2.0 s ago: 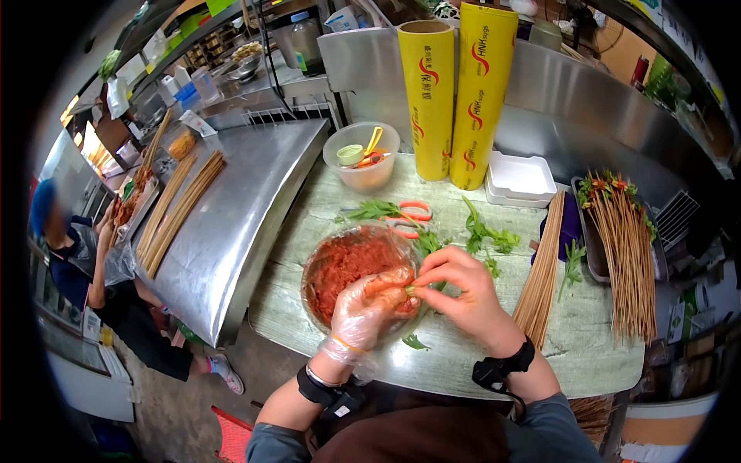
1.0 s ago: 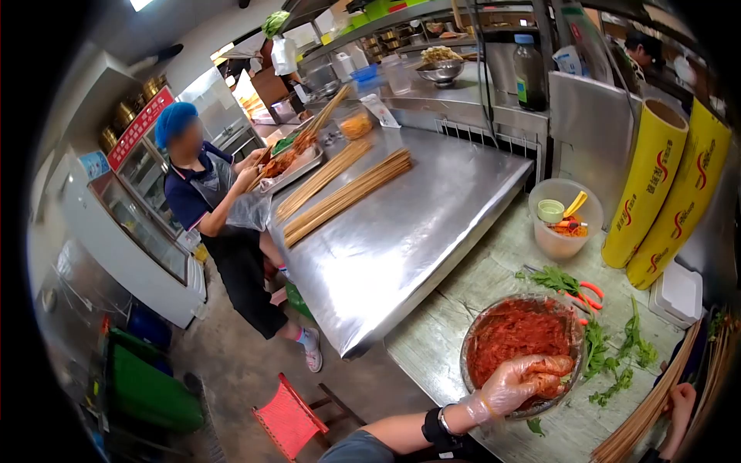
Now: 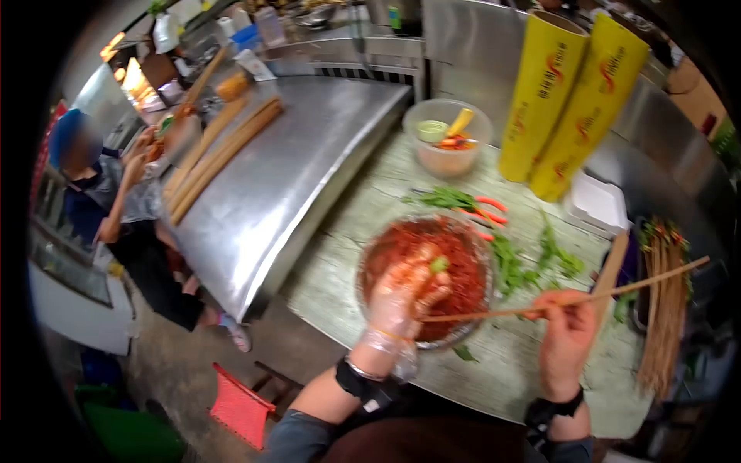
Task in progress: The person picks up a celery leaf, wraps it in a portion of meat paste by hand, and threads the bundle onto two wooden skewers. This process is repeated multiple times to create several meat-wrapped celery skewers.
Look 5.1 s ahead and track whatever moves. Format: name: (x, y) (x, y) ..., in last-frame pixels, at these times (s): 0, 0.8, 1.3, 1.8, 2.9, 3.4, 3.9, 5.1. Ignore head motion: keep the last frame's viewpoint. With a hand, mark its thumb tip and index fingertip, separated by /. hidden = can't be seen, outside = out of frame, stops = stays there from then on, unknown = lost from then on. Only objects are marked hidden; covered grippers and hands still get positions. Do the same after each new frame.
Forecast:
meat-wrapped celery piece: (437, 267) (473, 293) (466, 291) (469, 289) (453, 267) (467, 275) (654, 187) hidden
pair of wooden skewers: (570, 302) (592, 279) (591, 278) (596, 283) (551, 397) (534, 392) (673, 278) hidden
left hand: (422, 267)/(428, 251) (462, 303)/(469, 282) (455, 298)/(462, 271) (453, 288)/(463, 276) (439, 273)/(438, 253) (446, 276)/(452, 263) (406, 264)/(398, 229) (416, 266)/(414, 239)
right hand: (554, 302)/(557, 298) (575, 261)/(558, 271) (570, 263)/(550, 273) (571, 265)/(551, 274) (506, 350)/(506, 343) (482, 329)/(486, 319) (683, 316)/(677, 300) (630, 316)/(626, 313)

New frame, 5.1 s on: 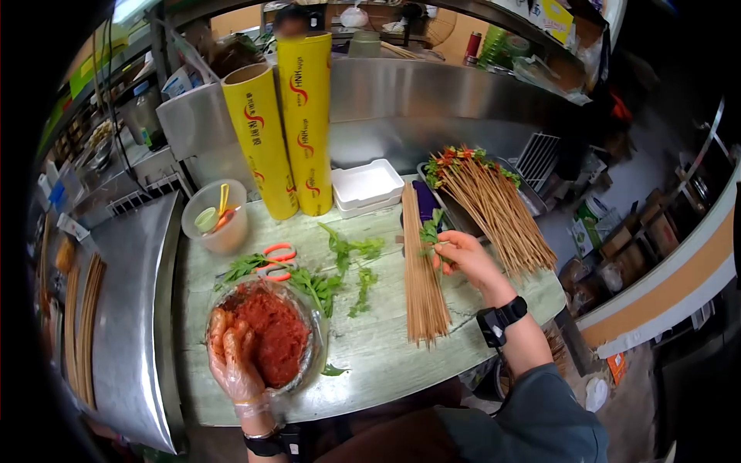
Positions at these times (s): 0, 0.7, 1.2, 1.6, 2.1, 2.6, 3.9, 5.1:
leafy celery sprig: (432, 235) (351, 290) (310, 276) (368, 253) (360, 253) (351, 254) (308, 315) (288, 325)
small celery sprig: (364, 289) (364, 289) (364, 289) (364, 289) (364, 289) (347, 263) hidden hidden
left hand: (230, 332)/(220, 314) (231, 332)/(225, 317) (232, 331)/(229, 317) (234, 331)/(231, 317) (236, 332)/(232, 318) (236, 334)/(233, 320) (319, 324)/(311, 305) (280, 324)/(272, 316)
right hand: (438, 246)/(434, 246) (356, 281)/(352, 282) (329, 267)/(329, 261) (381, 247)/(378, 241) (355, 261)/(359, 251) (357, 242)/(355, 236) (322, 306)/(325, 295) (307, 335)/(304, 327)

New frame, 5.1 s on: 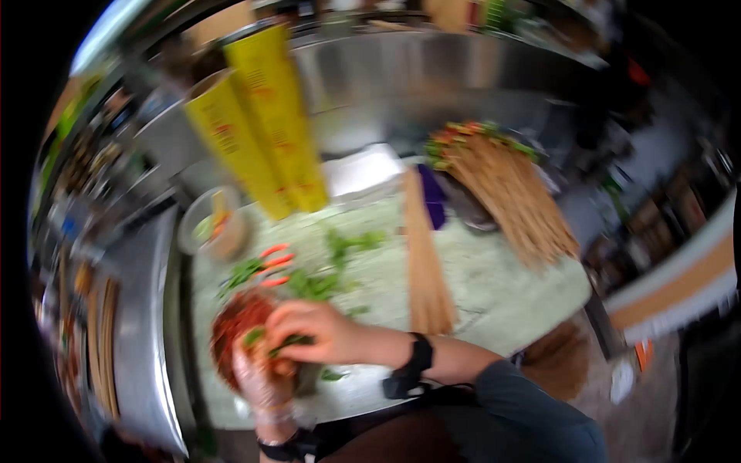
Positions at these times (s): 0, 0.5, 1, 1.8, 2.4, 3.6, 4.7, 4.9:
leafy celery sprig: (269, 340) hidden hidden (292, 272) (297, 269) (287, 291) (291, 332) (292, 337)
left hand: (263, 338)/(255, 329) (304, 319)/(322, 304) (322, 300)/(323, 280) (210, 366)/(209, 362) (260, 363)/(260, 352) (238, 350)/(235, 326) (286, 357)/(284, 339) (274, 349)/(271, 333)
right hand: (284, 352)/(279, 344) (321, 358)/(327, 352) (398, 421)/(403, 410) (319, 283)/(320, 271) (324, 278)/(324, 268) (314, 298)/(312, 288) (291, 347)/(292, 339) (341, 262)/(342, 250)

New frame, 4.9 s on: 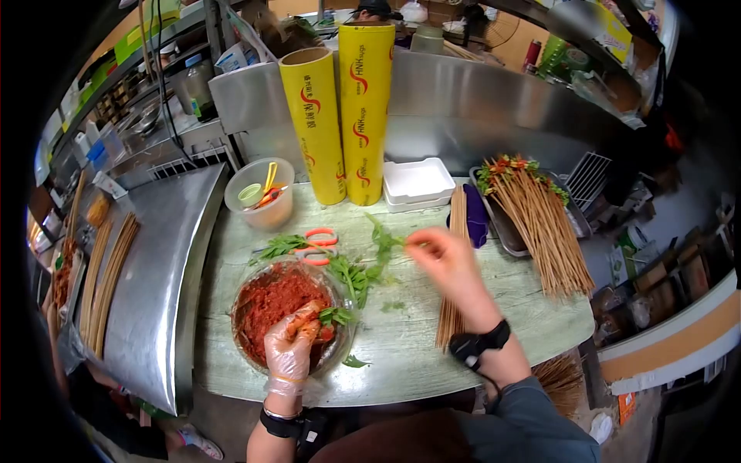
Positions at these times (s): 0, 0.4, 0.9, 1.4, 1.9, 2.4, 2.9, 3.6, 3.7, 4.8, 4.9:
leafy celery sprig: (335, 316) (329, 317) (328, 317) (328, 317) (318, 313) (281, 289) (322, 308) (323, 301) (321, 300) (285, 284) (284, 282)
pair of wooden skewers: hidden (467, 236) (471, 237) (472, 231) (498, 187) (372, 267) (408, 259) (412, 247) (414, 248) (424, 320) (421, 328)
left hand: (314, 324)/(314, 308) (311, 324)/(312, 309) (310, 325)/(311, 310) (309, 325)/(310, 312) (301, 324)/(304, 309) (265, 308)/(264, 293) (306, 318)/(308, 302) (305, 314)/(306, 298) (303, 313)/(306, 297) (276, 308)/(277, 293) (275, 308)/(276, 293)
right hand: (408, 254)/(409, 243) (466, 246)/(471, 253) (463, 246)/(472, 254) (462, 245)/(471, 256) (489, 196)/(483, 207) (383, 248)/(374, 245) (383, 251)/(366, 270) (375, 249)/(365, 267) (375, 249)/(365, 266) (348, 308)/(341, 312) (342, 319)/(337, 318)

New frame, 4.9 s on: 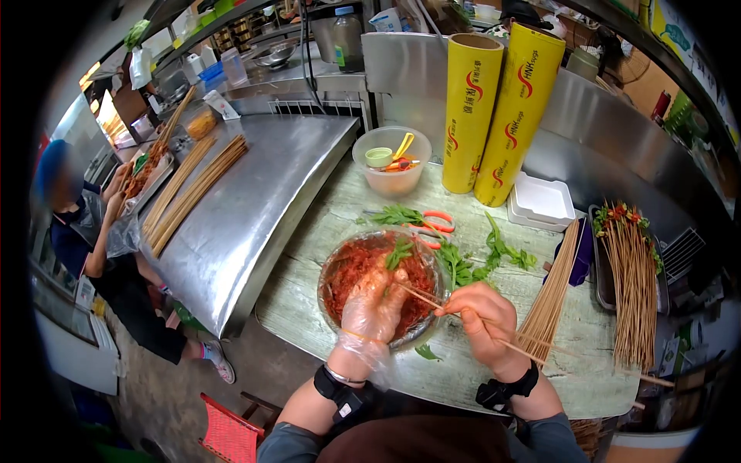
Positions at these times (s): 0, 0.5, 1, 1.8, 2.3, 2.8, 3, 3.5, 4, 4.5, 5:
leafy celery sprig: (398, 253) (389, 248) (399, 250) (591, 172) hidden hidden hidden hidden hidden hidden hidden
pair of wooden skewers: (527, 345) (501, 382) (487, 382) (620, 255) hidden hidden hidden hidden hidden hidden hidden
long leafy celery stalk: (494, 241) (494, 241) (494, 241) (494, 241) (494, 241) (495, 245) (493, 251) (528, 254) (529, 277) (492, 305) (478, 310)
branching celery sprig: (457, 265) (457, 265) (457, 265) (457, 265) (457, 265) (457, 265) (457, 265) (478, 267) (472, 332) (462, 350) (513, 354)
left hand: (381, 276)/(385, 261) (374, 268)/(377, 256) (386, 273)/(387, 261) (360, 269)/(339, 242) (366, 272)/(356, 248) (369, 276)/(362, 252) (368, 275)/(363, 253) (371, 277)/(370, 258) (376, 277)/(375, 259) (454, 293)/(462, 281) (474, 303)/(481, 293)
right hand: (458, 311)/(451, 309) (431, 329)/(432, 321) (428, 326)/(428, 317) (635, 288)/(630, 273) (607, 268)/(600, 262) (501, 233)/(508, 231) (490, 227)/(499, 224) (553, 233)/(544, 215) (548, 246)/(536, 237) (521, 300)/(516, 284) (505, 304)/(503, 295)

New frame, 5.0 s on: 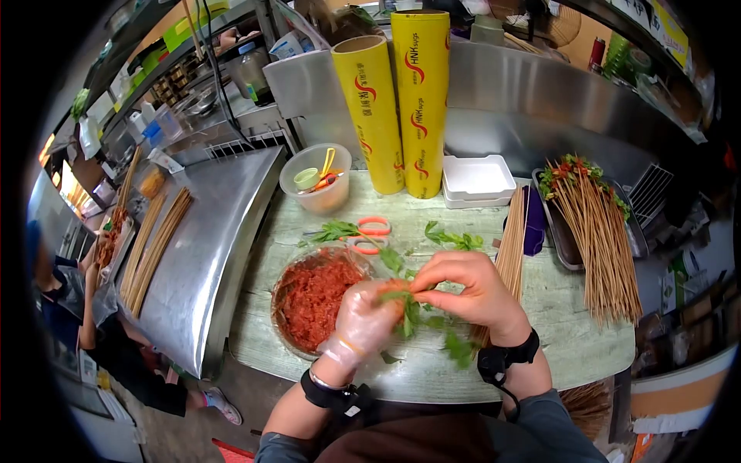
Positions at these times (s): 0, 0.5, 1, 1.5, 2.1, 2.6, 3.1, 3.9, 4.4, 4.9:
long leafy celery stalk: (410, 307) (410, 289) (405, 294) (385, 281) (374, 294) (382, 272) (389, 270) (387, 274) (360, 327) (372, 311)
branching celery sprig: (457, 344) (449, 300) hidden hidden (411, 304) stops
left hand: (402, 301)/(408, 290) (380, 282)/(386, 269) (404, 314)/(401, 287) (364, 296)/(367, 282) (291, 295)/(286, 275) (309, 297)/(312, 288) (329, 281)/(326, 280) (313, 284)/(319, 280) (341, 299)/(349, 297) (363, 315)/(369, 298)
right hand: (423, 298)/(417, 289) (448, 276)/(447, 266) (400, 298)/(404, 290) (383, 302)/(383, 262) (388, 298)/(388, 289) (401, 284)/(403, 272) (409, 281)/(411, 270) (404, 283)/(406, 274) (379, 327)/(375, 318) (381, 316)/(377, 307)

